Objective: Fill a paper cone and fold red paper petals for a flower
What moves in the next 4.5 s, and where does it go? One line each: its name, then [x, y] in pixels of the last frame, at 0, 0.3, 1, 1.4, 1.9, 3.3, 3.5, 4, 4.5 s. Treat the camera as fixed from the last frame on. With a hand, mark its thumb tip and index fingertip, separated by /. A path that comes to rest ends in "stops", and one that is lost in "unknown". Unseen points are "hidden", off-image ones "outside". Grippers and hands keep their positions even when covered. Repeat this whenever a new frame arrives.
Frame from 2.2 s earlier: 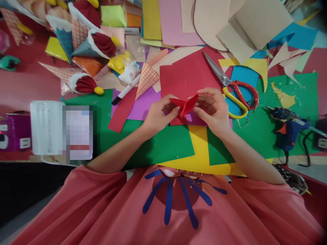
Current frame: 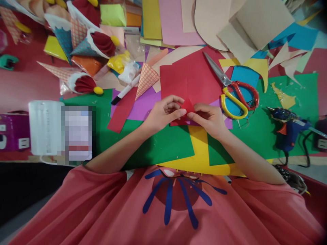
folded red paper petal: [188, 109] [187, 109] [188, 111] [188, 110] [187, 111] [186, 114] [186, 115] [186, 112] [186, 116]
left hand: [189, 111]/[181, 106] [186, 112]/[181, 108] [188, 110]/[179, 116] [188, 108]/[179, 115] [185, 109]/[180, 110] [185, 107]/[184, 108] [187, 105]/[183, 112] [186, 105]/[181, 111] [187, 112]/[182, 116]
right hand: [186, 114]/[193, 119] [186, 113]/[192, 108] [186, 112]/[194, 117] [187, 112]/[193, 117] [186, 111]/[191, 113] [191, 110]/[189, 111] [191, 109]/[189, 113] [187, 110]/[189, 111] [186, 112]/[187, 117]

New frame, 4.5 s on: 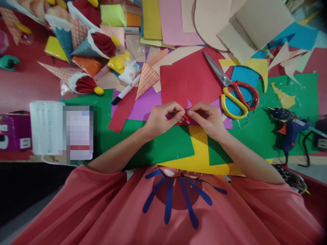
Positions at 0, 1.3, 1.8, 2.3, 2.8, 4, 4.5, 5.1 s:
folded red paper petal: [186, 116] [186, 109] [186, 110] [185, 111] hidden [153, 93] stops
red paper square: [174, 82] [174, 82] [174, 82] [174, 82] [175, 87] [190, 113] [188, 121] [189, 123]
left hand: [187, 112]/[182, 116] [186, 107]/[178, 116] [181, 100]/[177, 109] [182, 105]/[179, 106] [158, 93]/[162, 95] [189, 123]/[191, 122] [177, 131]/[178, 132] [184, 128]/[185, 118]
right hand: [187, 112]/[188, 117] [189, 108]/[192, 113] [195, 102]/[196, 108] [189, 109]/[191, 115] [185, 110]/[178, 103] [206, 127]/[197, 127] [217, 129]/[206, 127] [191, 129]/[191, 132]

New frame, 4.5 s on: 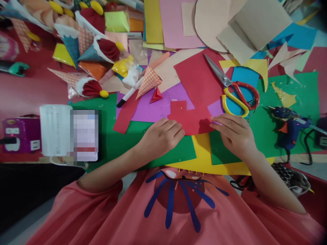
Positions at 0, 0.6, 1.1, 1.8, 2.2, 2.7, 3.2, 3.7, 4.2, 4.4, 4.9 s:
red paper square: [191, 121] [191, 123] [187, 122] [197, 124] [193, 116] [187, 106] [187, 107] [187, 108] [187, 108] [189, 107] [189, 106]
left hand: [180, 131]/[180, 132] [186, 128]/[187, 119] [193, 146]/[192, 130] [193, 145]/[192, 129] [191, 134]/[195, 114] [190, 99]/[186, 100] [185, 99]/[182, 92] [182, 96]/[180, 95] [181, 95]/[178, 92] [179, 91]/[177, 91] [179, 89]/[176, 96]
right hand: [219, 128]/[208, 127] [193, 129]/[193, 131] [195, 126]/[196, 130] [191, 117]/[192, 114] [196, 108]/[199, 108] [195, 101]/[199, 102] [193, 104]/[196, 106] [194, 104]/[197, 107] [195, 104]/[198, 107] [196, 103]/[200, 107] [197, 102]/[200, 106]

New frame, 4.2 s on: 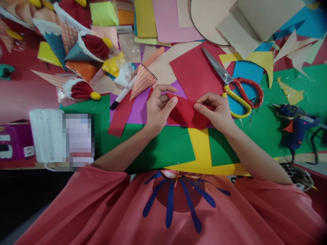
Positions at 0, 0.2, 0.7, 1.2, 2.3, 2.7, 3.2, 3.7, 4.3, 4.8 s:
left hand: [177, 96]/[174, 92] [175, 91]/[173, 91] [174, 89]/[172, 96] [175, 90]/[173, 96] [174, 92]/[171, 96] [173, 92]/[171, 96] [174, 90]/[173, 93] [177, 90]/[172, 101] [185, 95]/[168, 111] [185, 95]/[165, 110]

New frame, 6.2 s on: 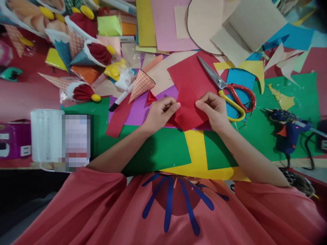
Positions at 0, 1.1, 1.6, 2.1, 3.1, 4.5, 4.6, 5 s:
red paper square: [190, 108] [193, 103] [195, 101] [192, 107] [193, 108] [187, 108] [186, 106] [181, 107]
left hand: [184, 103]/[173, 112] [183, 106]/[177, 112] [182, 107]/[175, 116] [182, 106]/[187, 104] [186, 122]/[188, 84] [180, 106]/[183, 80] [181, 103]/[184, 90] [176, 100]/[176, 99]
right hand: [193, 101]/[201, 107] [199, 94]/[205, 100] [203, 91]/[208, 98] [196, 98]/[202, 103] [195, 99]/[202, 103] [195, 101]/[194, 101] [197, 98]/[196, 98] [194, 103]/[189, 100]

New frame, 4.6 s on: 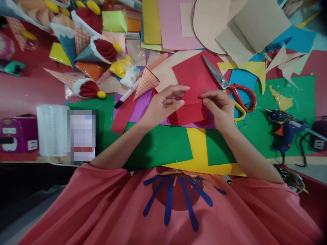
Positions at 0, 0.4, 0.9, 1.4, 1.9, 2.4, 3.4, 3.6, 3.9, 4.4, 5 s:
red paper square: [190, 105] [185, 106] [186, 105] [189, 110] [188, 113] [188, 114] [185, 117] [185, 117] [186, 119] [185, 117] [186, 116]
left hand: [186, 102]/[189, 90] [182, 99]/[181, 98] [176, 103]/[176, 94] [184, 115]/[186, 101] [183, 114]/[183, 102] [181, 114]/[184, 101] [182, 110]/[183, 108] [183, 110]/[184, 109] [184, 112]/[185, 110] [182, 109]/[182, 109] [181, 106]/[180, 106]
right hand: [201, 98]/[200, 98] [199, 103]/[194, 99] [198, 102]/[195, 100] [195, 115]/[196, 92] [189, 120]/[185, 99] [190, 118]/[185, 103] [188, 113]/[189, 111] [189, 112]/[189, 111] [188, 112]/[188, 113] [191, 110]/[192, 112] [192, 108]/[193, 110]

